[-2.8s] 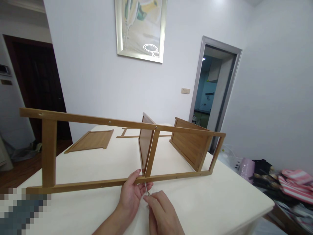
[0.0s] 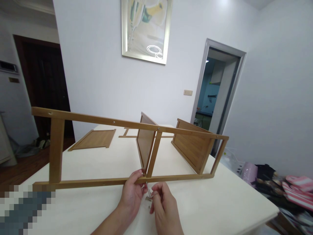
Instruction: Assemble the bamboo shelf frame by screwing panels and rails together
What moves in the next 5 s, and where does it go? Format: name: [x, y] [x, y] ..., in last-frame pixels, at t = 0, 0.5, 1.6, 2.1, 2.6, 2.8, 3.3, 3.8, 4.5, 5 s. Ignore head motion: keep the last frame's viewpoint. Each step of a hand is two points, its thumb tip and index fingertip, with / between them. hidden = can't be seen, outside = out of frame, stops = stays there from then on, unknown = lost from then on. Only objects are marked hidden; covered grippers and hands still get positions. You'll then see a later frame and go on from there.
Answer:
right hand: [153, 189]/[152, 192] [150, 197]/[149, 190] [150, 197]/[147, 193] [147, 194]/[148, 191] [148, 191]/[151, 192] [148, 191]/[150, 190] [149, 192]/[150, 193] [147, 192]/[151, 193] [149, 195]/[147, 200] [151, 193]/[148, 201]

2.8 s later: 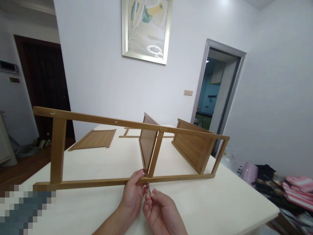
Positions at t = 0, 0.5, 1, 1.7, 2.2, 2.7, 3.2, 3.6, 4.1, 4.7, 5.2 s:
right hand: [149, 191]/[151, 190] [151, 192]/[151, 193] [149, 192]/[152, 193] [151, 195]/[149, 201] [152, 193]/[149, 201] [154, 192]/[151, 200] [151, 197]/[153, 201] [148, 192]/[148, 200] [151, 194]/[148, 203] [154, 195]/[149, 199] [155, 195]/[151, 199]

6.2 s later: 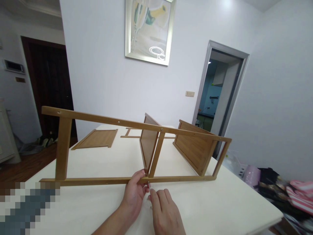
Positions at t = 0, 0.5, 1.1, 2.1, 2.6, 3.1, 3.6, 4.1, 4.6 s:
right hand: [157, 198]/[150, 192] [155, 197]/[154, 197] [154, 197]/[153, 206] [152, 193]/[150, 195] [152, 193]/[149, 196] [154, 189]/[153, 195] [153, 195]/[151, 195] [154, 197]/[152, 197] [153, 196]/[151, 200]

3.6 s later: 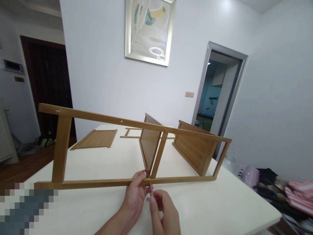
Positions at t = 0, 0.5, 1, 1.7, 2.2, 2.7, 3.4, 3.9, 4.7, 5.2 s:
left hand: [147, 173]/[147, 171] [148, 173]/[147, 171] [148, 172]/[147, 171] [148, 172]/[147, 171] [148, 172]/[147, 171] [148, 172]/[147, 171] [146, 170]/[147, 169] [145, 168]/[144, 171] [147, 173]/[148, 177] [153, 182]/[152, 188]
right hand: [153, 196]/[151, 196] [154, 198]/[152, 198] [153, 197]/[152, 201] [156, 191]/[153, 203] [157, 191]/[155, 205] [155, 191]/[153, 201] [176, 177]/[174, 182] [171, 175]/[170, 177] [173, 173]/[171, 175] [174, 173]/[172, 174]

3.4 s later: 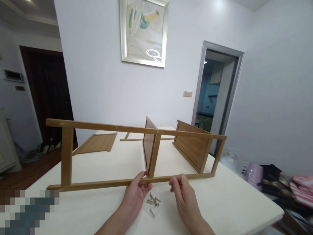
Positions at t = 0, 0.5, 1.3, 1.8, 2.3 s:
left hand: [145, 172]/[147, 171] [144, 170]/[144, 174] [147, 175]/[148, 179] [152, 183]/[151, 190] [87, 213]/[81, 219]
right hand: [174, 177]/[173, 183] [170, 176]/[169, 178] [172, 174]/[171, 176] [174, 174]/[172, 175] [173, 172]/[172, 173]

